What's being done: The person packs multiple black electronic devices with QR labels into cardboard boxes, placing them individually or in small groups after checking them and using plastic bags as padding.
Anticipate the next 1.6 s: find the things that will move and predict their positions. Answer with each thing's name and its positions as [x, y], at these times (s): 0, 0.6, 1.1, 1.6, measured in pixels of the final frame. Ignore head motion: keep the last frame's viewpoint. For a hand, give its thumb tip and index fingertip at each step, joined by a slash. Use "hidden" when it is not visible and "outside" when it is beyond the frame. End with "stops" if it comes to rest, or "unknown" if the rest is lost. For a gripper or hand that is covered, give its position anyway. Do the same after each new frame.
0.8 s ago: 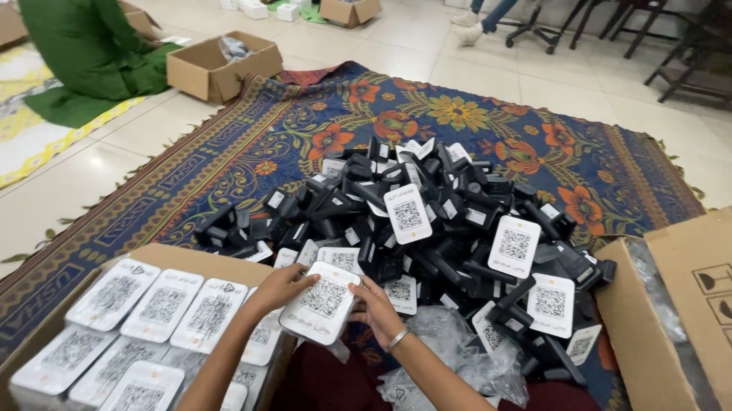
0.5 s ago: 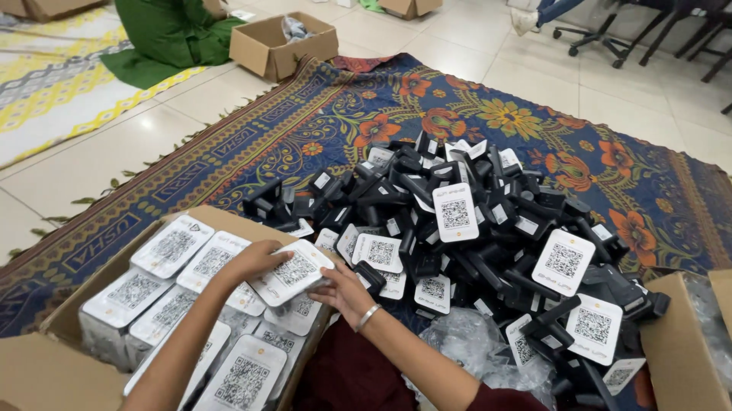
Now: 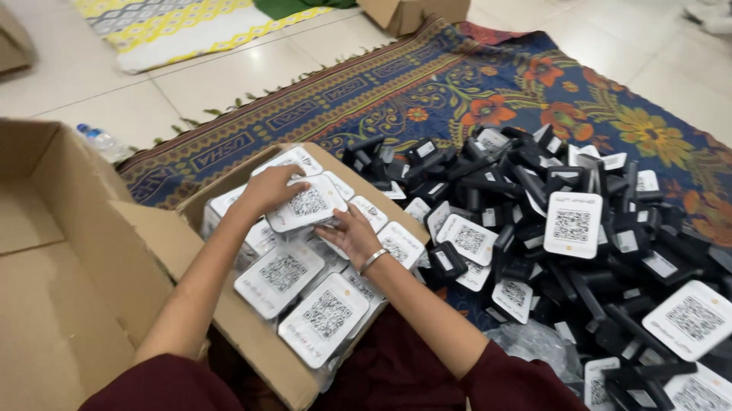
bagged device with white QR label: [307, 203] [241, 238] [229, 249] hidden
left hand: [308, 187]/[302, 176] [253, 231]/[238, 221] [353, 243]/[352, 220] [544, 394]/[553, 359]
right hand: [336, 211]/[336, 201] [278, 242]/[279, 220] [457, 309]/[451, 287] outside/[597, 393]

